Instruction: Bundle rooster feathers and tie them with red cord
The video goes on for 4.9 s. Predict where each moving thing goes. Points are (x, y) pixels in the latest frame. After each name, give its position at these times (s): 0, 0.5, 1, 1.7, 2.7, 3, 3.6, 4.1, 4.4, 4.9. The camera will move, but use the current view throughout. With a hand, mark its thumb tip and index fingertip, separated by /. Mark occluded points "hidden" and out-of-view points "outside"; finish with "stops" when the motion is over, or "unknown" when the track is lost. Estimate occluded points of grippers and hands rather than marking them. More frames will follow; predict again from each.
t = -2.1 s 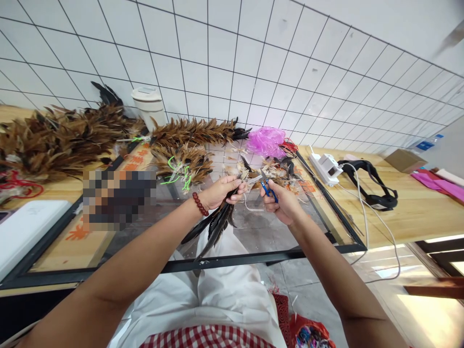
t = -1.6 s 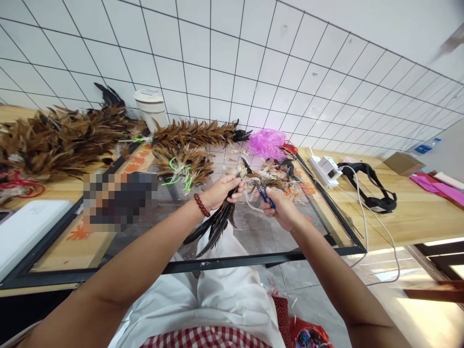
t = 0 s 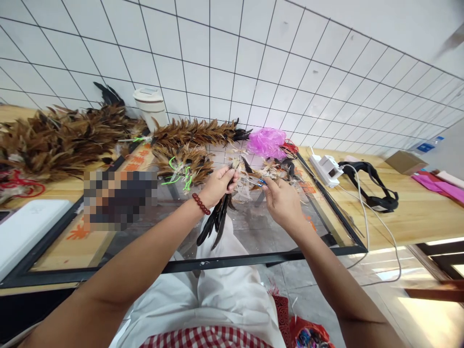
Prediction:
bundle of long black feathers: (219, 213) (218, 212) (217, 212) (210, 181) (213, 184) (207, 183) (201, 178) (199, 180) (200, 183) (206, 183)
blue thread snips: (261, 183) (256, 176) (250, 174) (245, 149) (248, 165) stops
white tying strip: hidden hidden hidden hidden (251, 184) (246, 170) (227, 173) (228, 173) (233, 159) (236, 152)
left hand: (240, 170)/(235, 177) (239, 170)/(234, 177) (237, 168)/(232, 175) (235, 148)/(231, 153) (252, 187)/(239, 189) (244, 178)/(237, 181) (232, 151)/(229, 155) (230, 151)/(228, 156) (232, 153)/(229, 157) (235, 163)/(232, 167)
right hand: (265, 187)/(264, 178) (262, 180)/(264, 173) (258, 179)/(259, 172) (247, 155)/(251, 156) (248, 168)/(251, 166) (234, 174)/(235, 174) (232, 183)/(232, 183) (233, 184)/(234, 185) (244, 164)/(241, 168) (249, 156)/(247, 160)

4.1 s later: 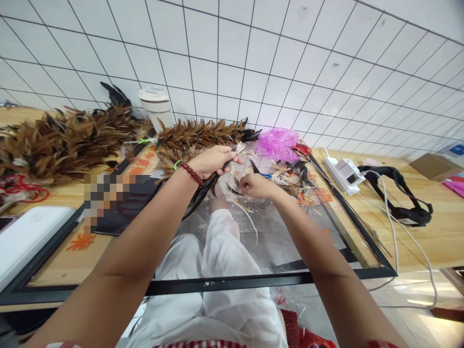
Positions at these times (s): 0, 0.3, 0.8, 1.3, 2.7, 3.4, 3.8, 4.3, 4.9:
bundle of long black feathers: (205, 188) (206, 191) (213, 190) (222, 191) (216, 187) (229, 184) (234, 184) (231, 184) (234, 193)
white tying strip: (239, 184) (245, 170) (249, 163) (260, 169) (242, 137) (256, 160) (260, 156) (254, 153) (259, 162)
left hand: (240, 156)/(237, 160) (242, 157)/(238, 162) (245, 168)/(242, 173) (254, 175)/(250, 181) (247, 143)/(241, 157) (263, 158)/(252, 167) (265, 157)/(261, 162) (252, 147)/(249, 153) (267, 175)/(253, 184)
right hand: (242, 190)/(243, 191) (254, 170)/(251, 174) (261, 161)/(257, 164) (257, 166)/(255, 170) (247, 158)/(246, 156) (263, 156)/(259, 156) (258, 151)/(261, 156) (259, 156)/(260, 157) (255, 163)/(260, 166)

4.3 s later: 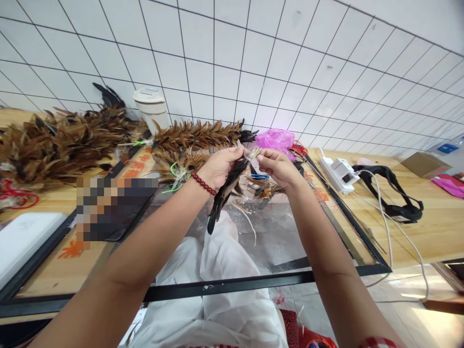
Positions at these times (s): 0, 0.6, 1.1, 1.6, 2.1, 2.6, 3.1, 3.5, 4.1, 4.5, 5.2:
bundle of long black feathers: (228, 186) (232, 194) (233, 188) (226, 191) (208, 164) (203, 167) (228, 178) (229, 188) (230, 187) (220, 194) (224, 188)
left hand: (249, 148)/(246, 155) (264, 176)/(251, 185) (256, 165)/(248, 176) (257, 166)/(254, 168) (248, 164)/(248, 168) (248, 155)/(254, 156) (241, 140)/(240, 143) (250, 153)/(244, 151) (249, 156)/(245, 153) (246, 166)/(247, 159) (248, 163)/(247, 158)
right hand: (257, 157)/(257, 159) (252, 165)/(258, 167) (257, 168)/(252, 166) (255, 160)/(256, 164) (246, 167)/(251, 161) (252, 154)/(251, 155) (251, 153)/(254, 160) (251, 154)/(253, 151) (257, 152)/(255, 149) (253, 161)/(246, 163) (252, 150)/(251, 156)

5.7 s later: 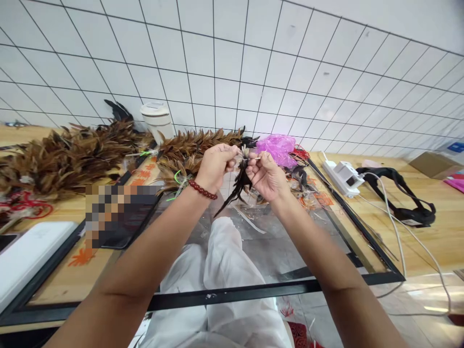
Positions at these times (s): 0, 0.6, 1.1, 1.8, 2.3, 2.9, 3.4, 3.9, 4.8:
bundle of long black feathers: (241, 179) (247, 166) (246, 170) (247, 165) (248, 169) (250, 169) (249, 173) (245, 168) (241, 162)
white tying strip: (245, 158) (247, 158) (250, 158) (248, 162) (250, 166) stops
left hand: (242, 148)/(237, 153) (254, 160)/(242, 159) (251, 160)/(242, 160) (250, 165)/(247, 171) (251, 168)/(245, 167) (251, 168)/(249, 165) (252, 166)/(247, 164) (248, 166)/(244, 165) (251, 176)/(248, 174)
right hand: (258, 151)/(264, 158) (253, 154)/(254, 158) (257, 151)/(257, 159) (249, 160)/(247, 161) (256, 164)/(256, 169) (252, 161)/(252, 167) (245, 163)/(247, 173) (243, 169)/(244, 168) (247, 168)/(248, 170)

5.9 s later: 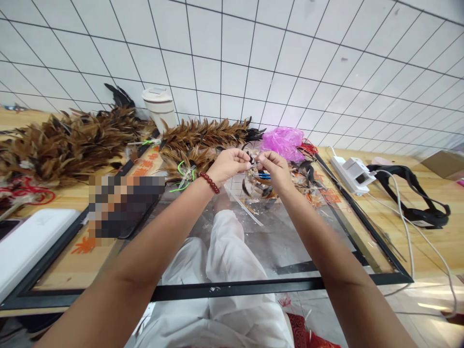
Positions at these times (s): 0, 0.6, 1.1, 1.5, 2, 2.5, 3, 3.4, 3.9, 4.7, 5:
bundle of long black feathers: (249, 158) (252, 155) (253, 155) (254, 154) (254, 154) (241, 117) (227, 115) (226, 107) (229, 104) (245, 131) (234, 148)
white tying strip: (254, 162) (252, 170) (253, 170) (255, 163) (247, 167) (227, 154) (217, 145) (212, 136) (208, 132) hidden hidden
left hand: (253, 167)/(249, 160) (247, 171)/(254, 170) (246, 169)/(253, 169) (244, 167)/(254, 166) (252, 165)/(249, 165) (231, 152)/(225, 144) (221, 143)/(215, 133) (212, 130)/(210, 124) (209, 126)/(208, 121) (240, 153)/(239, 149) (239, 170)/(240, 164)
right hand: (259, 158)/(257, 160) (248, 170)/(246, 172) (246, 171)/(250, 173) (258, 166)/(253, 163) (251, 169)/(249, 167) (266, 152)/(267, 150) (247, 174)/(247, 173) (261, 181)/(257, 181) (213, 261)/(205, 219) (290, 170)/(286, 167) (275, 174)/(270, 173)

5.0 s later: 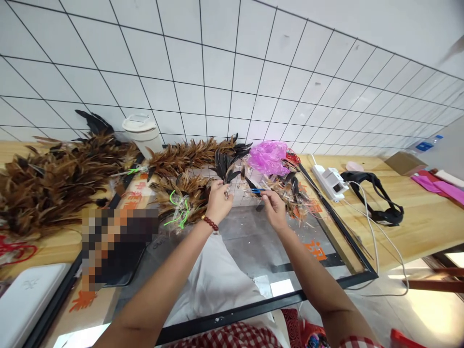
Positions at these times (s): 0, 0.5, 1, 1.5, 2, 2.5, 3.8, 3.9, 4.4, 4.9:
single dark feather: (251, 184) (251, 184) (251, 184) (251, 184) (257, 174) (262, 184) (220, 164) (220, 162) (228, 159) (228, 163)
small brown feather: hidden hidden (246, 173) (246, 171) (244, 169) (247, 171) (231, 168) (230, 169) (236, 163) (246, 172)
left hand: (232, 194)/(232, 186) (233, 203)/(231, 199) (254, 202)/(256, 196) (241, 182)/(241, 181) (238, 180)/(239, 178) (249, 192)/(254, 187) (227, 178)/(232, 181) (223, 176)/(227, 178) (241, 177)/(242, 181) (248, 182)/(249, 185)
right hand: (265, 197)/(261, 195) (254, 207)/(248, 205) (279, 201)/(281, 202) (270, 186)/(268, 187) (264, 179)/(261, 178) (274, 182)/(267, 182) (242, 171)/(238, 168) (238, 173)/(234, 170) (295, 172)/(293, 173) (292, 177)/(293, 180)

